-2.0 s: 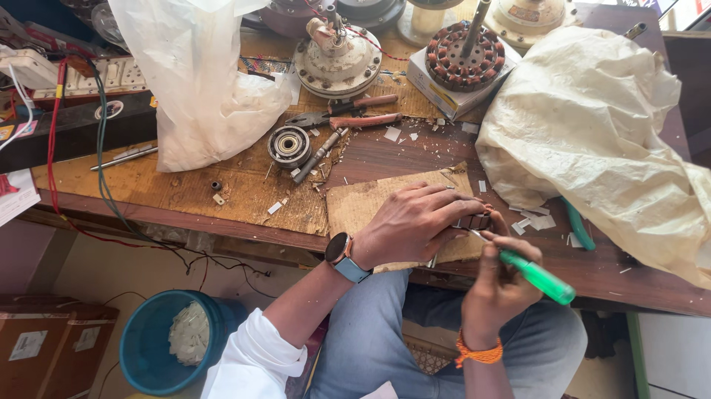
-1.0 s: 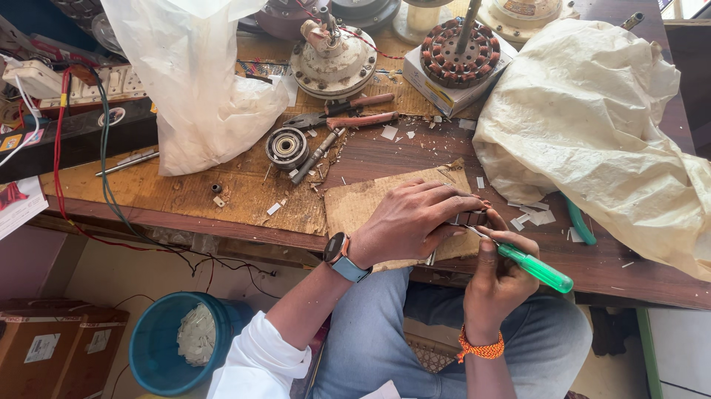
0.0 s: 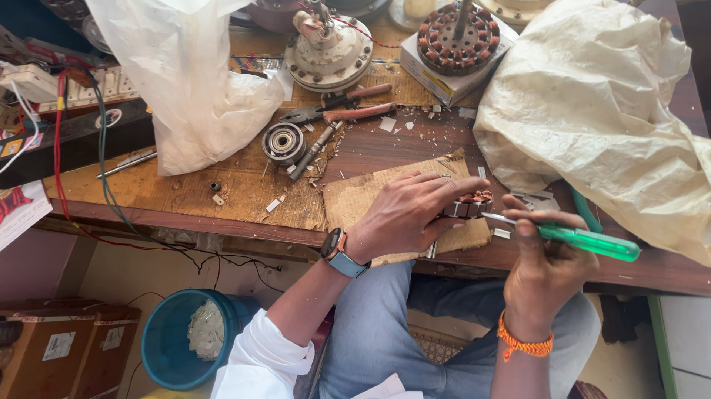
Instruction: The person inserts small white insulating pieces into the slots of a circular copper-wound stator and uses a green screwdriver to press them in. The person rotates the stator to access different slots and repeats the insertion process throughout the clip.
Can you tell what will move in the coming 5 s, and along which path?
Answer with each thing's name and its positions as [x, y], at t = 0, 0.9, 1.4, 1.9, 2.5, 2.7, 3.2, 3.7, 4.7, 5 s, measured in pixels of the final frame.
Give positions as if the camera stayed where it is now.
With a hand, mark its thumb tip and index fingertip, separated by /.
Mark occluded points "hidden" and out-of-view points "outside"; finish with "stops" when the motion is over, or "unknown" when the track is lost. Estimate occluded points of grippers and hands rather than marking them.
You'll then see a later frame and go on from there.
green screwdriver: [575, 237] [539, 202] [546, 208] [535, 259] [514, 274] [513, 259] [510, 262] [515, 268] [531, 282] [571, 249]
copper-wound stator: [464, 205] [456, 206] [459, 211] [450, 215] [452, 219] [439, 212] [454, 201] [464, 207] [478, 213] [474, 213]
left hand: [463, 228]/[482, 181] [455, 227]/[467, 195] [457, 231]/[468, 198] [423, 240]/[471, 185] [436, 234]/[483, 171] [443, 237]/[468, 165] [449, 216]/[466, 184] [456, 222]/[467, 188] [471, 228]/[478, 198] [476, 230]/[484, 194]
right hand: [518, 217]/[533, 218] [482, 195]/[497, 187] [493, 201]/[506, 196] [481, 238]/[498, 234] [467, 238]/[482, 234] [465, 231]/[480, 225] [467, 226]/[482, 225] [474, 230]/[482, 227] [491, 239]/[499, 242] [516, 226]/[528, 227]

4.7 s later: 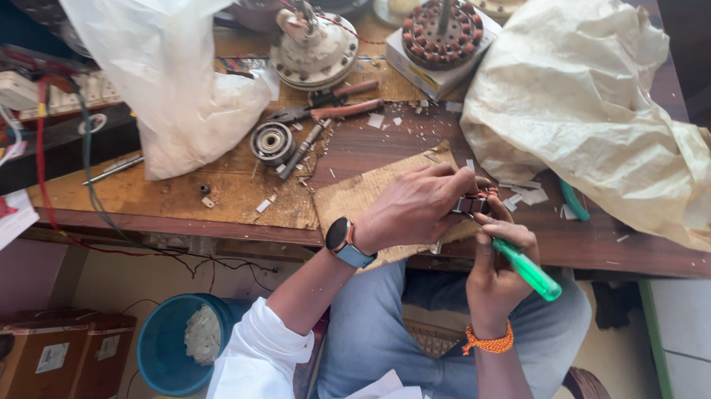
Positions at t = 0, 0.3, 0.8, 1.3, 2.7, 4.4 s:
green screwdriver: [522, 266] [560, 232] [562, 215] [543, 196] [610, 221] [472, 148]
copper-wound stator: [469, 202] [465, 202] [463, 201] [463, 199] [449, 201] [411, 194]
left hand: [463, 217]/[468, 187] [467, 219]/[474, 182] [462, 217]/[475, 179] [463, 218]/[468, 183] [443, 235]/[447, 194] unknown
right hand: [482, 226]/[490, 229] [506, 212]/[517, 212] [501, 201]/[514, 195] [488, 192]/[499, 181] [545, 202]/[559, 198] [528, 182]/[525, 181]

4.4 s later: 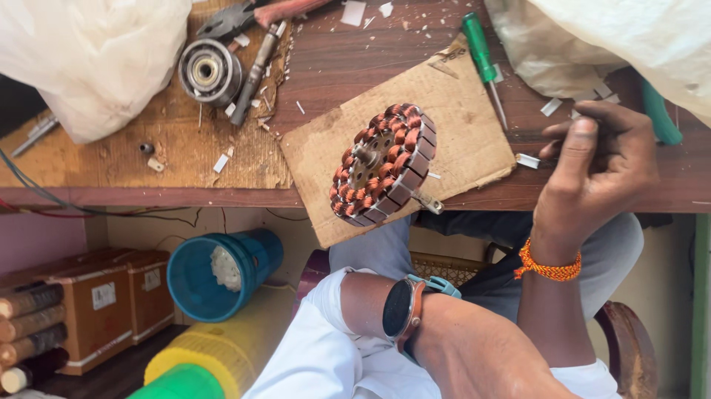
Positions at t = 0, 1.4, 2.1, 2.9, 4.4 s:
round metal rotor with ball bearing: [210, 72] [210, 72] [260, 63] [174, 31] [218, 303]
right hand: [586, 118]/[582, 115] [604, 121]/[596, 115] [607, 115]/[604, 104] [566, 111]/[560, 97] [228, 152]/[173, 108]

